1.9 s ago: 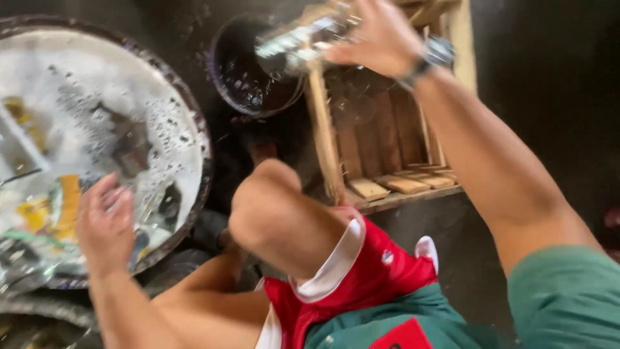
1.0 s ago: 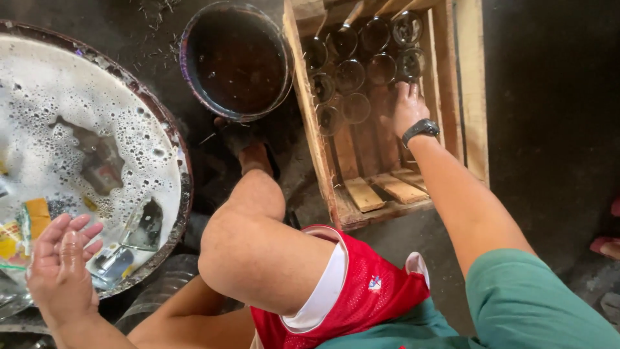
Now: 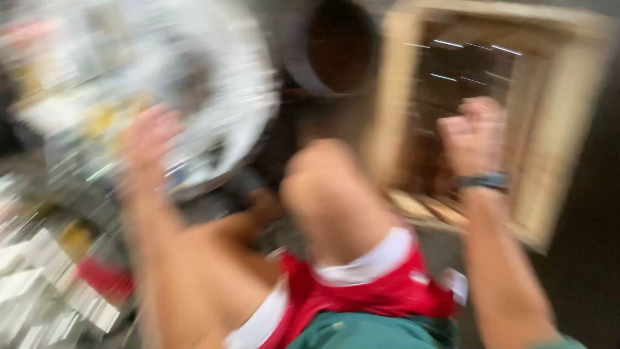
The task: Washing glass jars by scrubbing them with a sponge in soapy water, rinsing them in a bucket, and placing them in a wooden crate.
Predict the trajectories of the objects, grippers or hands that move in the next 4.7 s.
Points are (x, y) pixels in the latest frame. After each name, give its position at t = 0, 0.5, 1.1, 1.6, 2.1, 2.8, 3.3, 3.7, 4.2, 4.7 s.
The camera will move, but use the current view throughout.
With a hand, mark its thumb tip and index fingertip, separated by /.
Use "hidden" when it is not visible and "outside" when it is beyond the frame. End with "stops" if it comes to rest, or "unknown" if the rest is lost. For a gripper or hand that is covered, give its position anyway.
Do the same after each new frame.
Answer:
clear glass jar: (463, 121) (467, 108) (467, 108) (467, 108) (467, 108) (467, 108) (467, 108) (467, 108) hidden hidden
glass jar with worn red and yellow label: (217, 150) (217, 150) (185, 168) (199, 152) (189, 106) (148, 35) (189, 15) (191, 33) (181, 42) (172, 35)
yellow and green sponge: (139, 112) (139, 112) (139, 112) (139, 112) (139, 112) (139, 112) (127, 103) (138, 106) (154, 110) (154, 110)
dark steel wool scrubber: hidden hidden hidden hidden hidden hidden hidden (131, 102) (119, 71) (96, 75)
left hand: (162, 136)/(157, 113) (171, 135)/(163, 127) (237, 163)/(210, 137) (210, 165)/(178, 145) (188, 112)/(179, 117) (181, 118)/(180, 113) (158, 121)/(158, 120) (128, 99)/(129, 95) (130, 70)/(109, 44) (68, 68)/(88, 87)
right hand: (448, 121)/(463, 106) (212, 13)/outside (166, 24)/outside (166, 45)/(183, 24) (207, 102)/(221, 95) (132, 36)/(160, 37) (159, 2)/outside (185, 16)/(202, 26) (181, 21)/(182, 47) (193, 49)/(171, 34)

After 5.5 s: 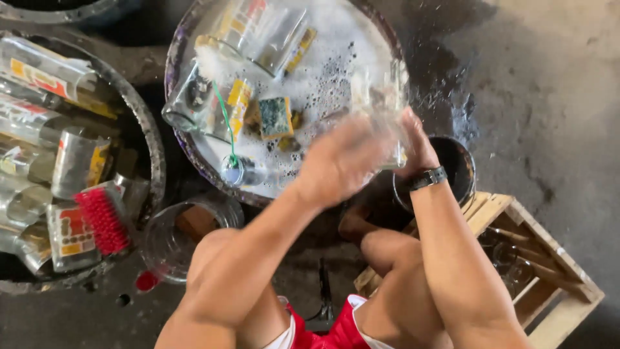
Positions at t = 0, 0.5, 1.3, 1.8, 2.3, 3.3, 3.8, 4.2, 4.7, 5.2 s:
glass jar with worn red and yellow label: (379, 109) (380, 106) (387, 102) (403, 108) (406, 119) (411, 139) (405, 107) (375, 128) (384, 104) (385, 110)
dark steel wool scrubber: hidden hidden (381, 158) (352, 137) (365, 136) (349, 135) hidden hidden hidden hidden
left hand: (349, 128)/(370, 112) (358, 117)/(370, 106) (370, 163)/(396, 159) (357, 152)/(380, 116) (362, 145)/(377, 111) (362, 146)/(372, 107) (377, 145)/(382, 127) (353, 124)/(364, 105) (364, 140)/(384, 126) (368, 129)/(373, 135)
right hand: (400, 100)/(374, 104) (405, 95)/(371, 99) (411, 110)/(370, 82) (429, 111)/(388, 90) (455, 111)/(450, 77) (412, 140)/(424, 67) (428, 100)/(389, 74) (391, 105)/(362, 100) (414, 88)/(369, 85) (389, 105)/(364, 100)

